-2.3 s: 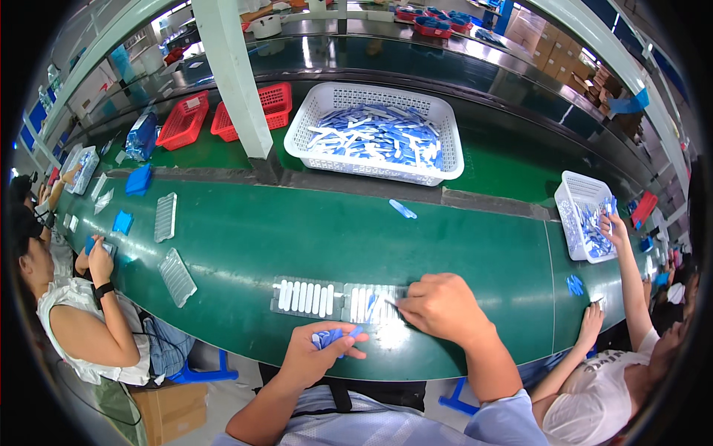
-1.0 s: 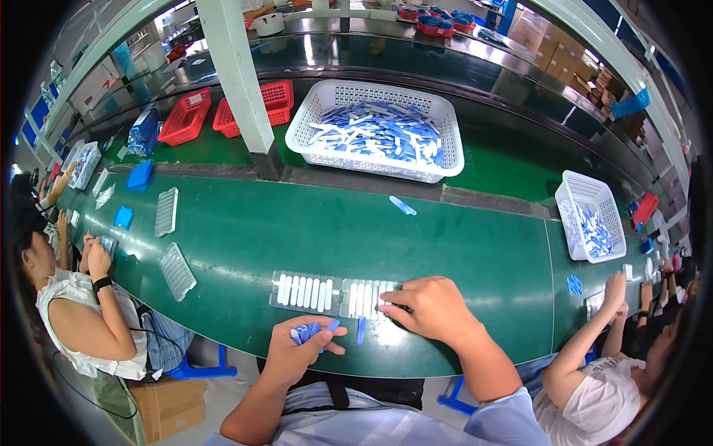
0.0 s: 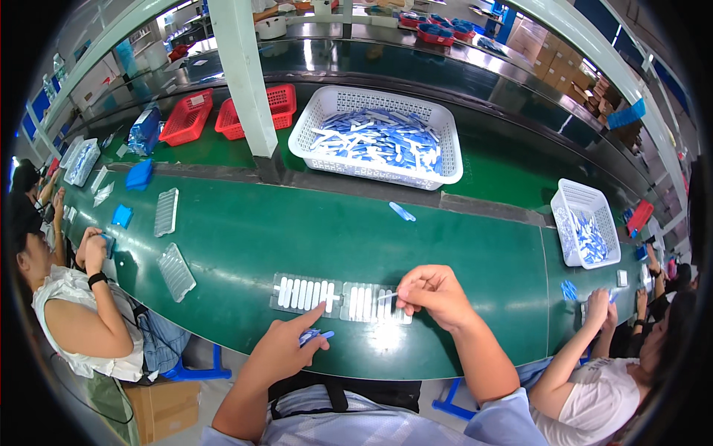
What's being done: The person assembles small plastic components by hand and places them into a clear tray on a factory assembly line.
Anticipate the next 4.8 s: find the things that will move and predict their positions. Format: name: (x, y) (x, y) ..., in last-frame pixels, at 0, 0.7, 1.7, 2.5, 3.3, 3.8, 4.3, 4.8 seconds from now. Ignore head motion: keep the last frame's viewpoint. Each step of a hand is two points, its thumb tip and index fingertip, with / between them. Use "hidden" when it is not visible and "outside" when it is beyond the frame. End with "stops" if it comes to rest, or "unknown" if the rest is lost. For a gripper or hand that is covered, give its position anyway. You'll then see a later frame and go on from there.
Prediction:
bunch of blue and white plastic pieces: (313, 336) (307, 325) (323, 345) (346, 367) (290, 349) (275, 331) (273, 318) (282, 323)
blue and white plastic piece: hidden hidden (350, 341) (364, 355) (404, 286) (407, 293) stops
left hand: (323, 342)/(325, 307) (329, 330)/(334, 316) (348, 351)/(354, 342) (364, 373)/(376, 362) (311, 354)/(317, 351) (307, 338)/(304, 328) (303, 327)/(288, 294) (302, 326)/(291, 298)
right hand: (406, 287)/(403, 289) (380, 302)/(373, 276) (360, 348)/(359, 344) (378, 346)/(376, 338) (408, 289)/(407, 279) (408, 320)/(408, 284) (406, 327)/(406, 291) (409, 327)/(408, 299)

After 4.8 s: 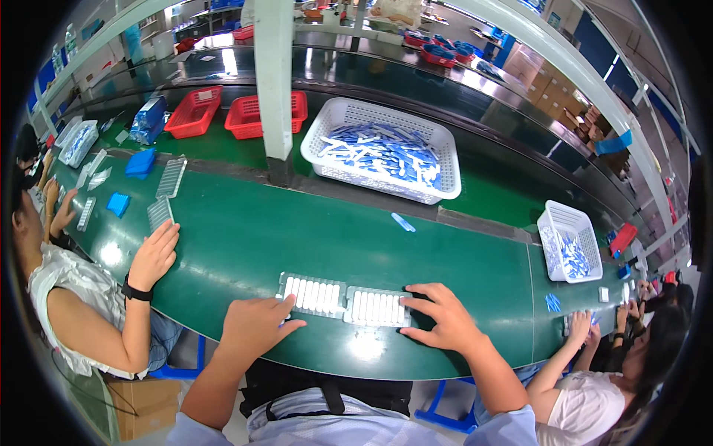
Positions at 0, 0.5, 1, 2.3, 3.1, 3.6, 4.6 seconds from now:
bunch of blue and white plastic pieces: (283, 322) (284, 324) (279, 320) (320, 332) (217, 315) (214, 311) (205, 307)
clear tray filled with white pieces: (312, 295) (312, 295) (312, 295) (312, 295) (221, 282) (167, 272) (167, 272)
clear tray filled with white pieces: (378, 308) (378, 308) (378, 308) (378, 308) (292, 287) (220, 272) (220, 272)
clear slotted plastic tray: (172, 177) (172, 177) (172, 177) (172, 177) (172, 177) (172, 177) (194, 175)
clear slotted plastic tray: (160, 215) (160, 215) (160, 215) (160, 215) (160, 215) (160, 215) (203, 232)
left hand: (303, 326)/(293, 298) (307, 319)/(300, 301) (303, 316)/(297, 299) (327, 326)/(332, 309) (235, 301)/(226, 289) (225, 295)/(218, 291) (214, 294)/(210, 296)
right hand: (407, 330)/(407, 303) (404, 325)/(408, 313) (413, 286)/(412, 273) (407, 329)/(407, 296) (317, 307)/(318, 274) (180, 250)/(179, 220) (205, 200)/(204, 194)

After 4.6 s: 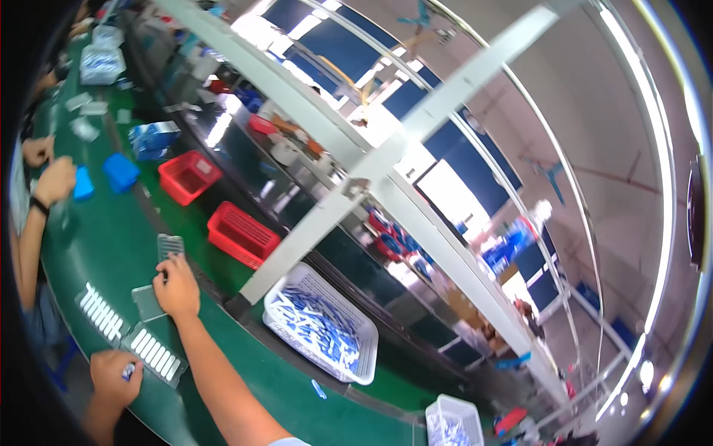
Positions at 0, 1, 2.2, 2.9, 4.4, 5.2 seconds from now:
bunch of blue and white plastic pieces: (128, 371) (133, 369) (231, 402) (230, 391) (260, 416) (204, 398)
clear slotted plastic tray: (170, 251) (212, 313) (264, 410) (261, 410) (264, 400) (264, 400)
clear slotted plastic tray: (148, 302) (216, 358) (301, 438) (303, 429) (317, 423) (317, 423)
blue and white plastic piece: hidden hidden hidden hidden (277, 420) (245, 392)
left hand: (141, 367)/(137, 366) (146, 367)/(142, 365) (249, 424)/(253, 392) (240, 419)/(245, 385) (274, 428)/(281, 426) (219, 401)/(221, 398)
right hand: (163, 274)/(164, 267) (218, 333)/(217, 324) outside/(287, 425) (307, 445)/(318, 411) (289, 428)/(289, 416) (247, 410)/(251, 407)

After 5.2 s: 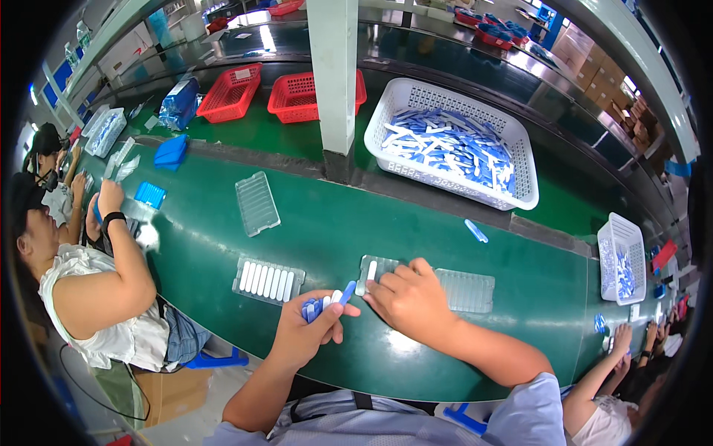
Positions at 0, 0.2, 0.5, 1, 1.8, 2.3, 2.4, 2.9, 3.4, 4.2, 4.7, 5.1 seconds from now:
bunch of blue and white plastic pieces: (321, 306) (318, 306) (334, 316) (331, 318) (339, 331) (343, 335) (342, 334) (333, 324) (335, 331) (336, 326) (345, 332) (347, 326)
blue and white plastic piece: (348, 293) (344, 294) (368, 294) (377, 280) stops
blue and white plastic piece: hidden hidden hidden hidden hidden (373, 327) (374, 322) (384, 278) stops
blue and white plastic piece: hidden hidden hidden hidden hidden hidden hidden (357, 311) (371, 313) (392, 281) stops
blue and white plastic piece: hidden hidden hidden hidden hidden hidden hidden hidden hidden (359, 314) (375, 320) (385, 319)
left hand: (338, 303)/(343, 296) (336, 304)/(343, 297) (352, 315)/(359, 307) (345, 324)/(358, 308) (357, 337)/(376, 327) (367, 336)/(374, 335) (366, 334)/(374, 333) (352, 323)/(359, 320) (360, 328)/(369, 325) (354, 325)/(361, 323) (370, 329)/(378, 330) (378, 326)/(379, 330)
right hand: (377, 297)/(381, 292) (380, 302)/(377, 285) (385, 284)/(381, 277) (385, 281)/(379, 261) (383, 343)/(378, 331) (389, 330)/(381, 312) (391, 320)/(385, 312) (384, 307)/(390, 289) (385, 311)/(382, 305) (397, 273)/(397, 259) (388, 317)/(379, 314) (397, 319)/(389, 313)

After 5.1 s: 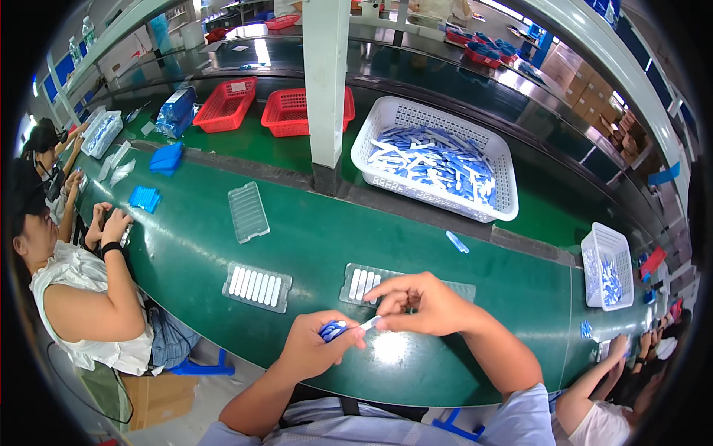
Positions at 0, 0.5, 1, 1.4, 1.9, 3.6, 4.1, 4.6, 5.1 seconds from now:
bunch of blue and white plastic pieces: (333, 330) (364, 321) (373, 321) (372, 315) (329, 317) (325, 340) (329, 343) (346, 346) (368, 315)
blue and white plastic piece: (370, 323) (386, 290) stops
blue and white plastic piece: hidden hidden hidden hidden (357, 345) (387, 294) (395, 301) (399, 291) (399, 291)
blue and white plastic piece: hidden hidden hidden hidden hidden hidden hidden (364, 340) (405, 290)
left hand: (363, 331)/(364, 335) (379, 316)/(381, 305) (379, 321)/(386, 295) (379, 315)/(383, 290) (347, 304)/(363, 299) (350, 349)/(361, 335) (342, 343)/(358, 323) (364, 352)/(379, 338) (371, 317)/(375, 288)
right hand: (381, 323)/(374, 317) (391, 284)/(391, 273) (392, 282)/(397, 260) (395, 279)/(398, 257) (393, 279)/(391, 266) (399, 292)/(397, 291) (418, 326)/(407, 312) (378, 322)/(379, 318) (412, 310)/(410, 302)

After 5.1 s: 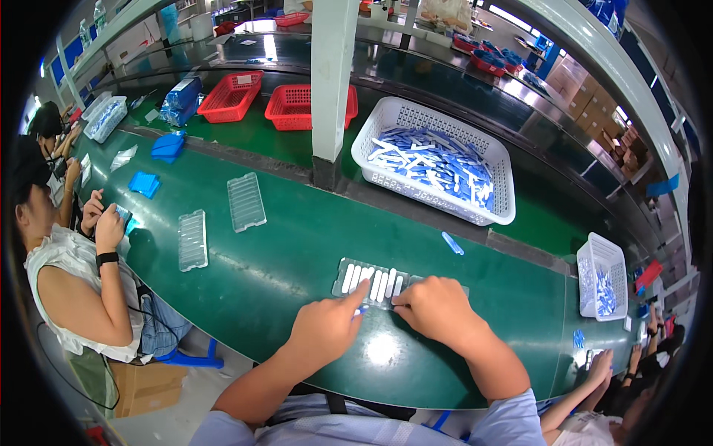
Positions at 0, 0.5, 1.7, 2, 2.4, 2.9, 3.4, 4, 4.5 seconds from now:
bunch of blue and white plastic pieces: (360, 311) (359, 317) (340, 326) (347, 342) (349, 339) (375, 352) (366, 359) (368, 352) (369, 360)
blue and white plastic piece: hidden hidden (434, 292) (427, 293) (417, 291) stops
blue and white plastic piece: hidden hidden hidden hidden (366, 331) (405, 345) (428, 294) stops
blue and white plastic piece: hidden hidden hidden hidden hidden hidden hidden (393, 347) (387, 369)
left hand: (362, 313)/(367, 284) (371, 321)/(372, 288) (358, 324)/(366, 316) (361, 345)/(372, 329) (360, 343)/(373, 333) (391, 360)/(404, 352) (376, 368)/(394, 349) (383, 355)/(398, 341) (381, 363)/(389, 370)
right hand: (404, 309)/(402, 301) (403, 318)/(398, 289) (453, 287)/(451, 295) (444, 286)/(442, 289) (417, 320)/(419, 309) (421, 339)/(419, 331) (430, 298)/(427, 283) (399, 355)/(401, 345) (412, 361)/(409, 355)

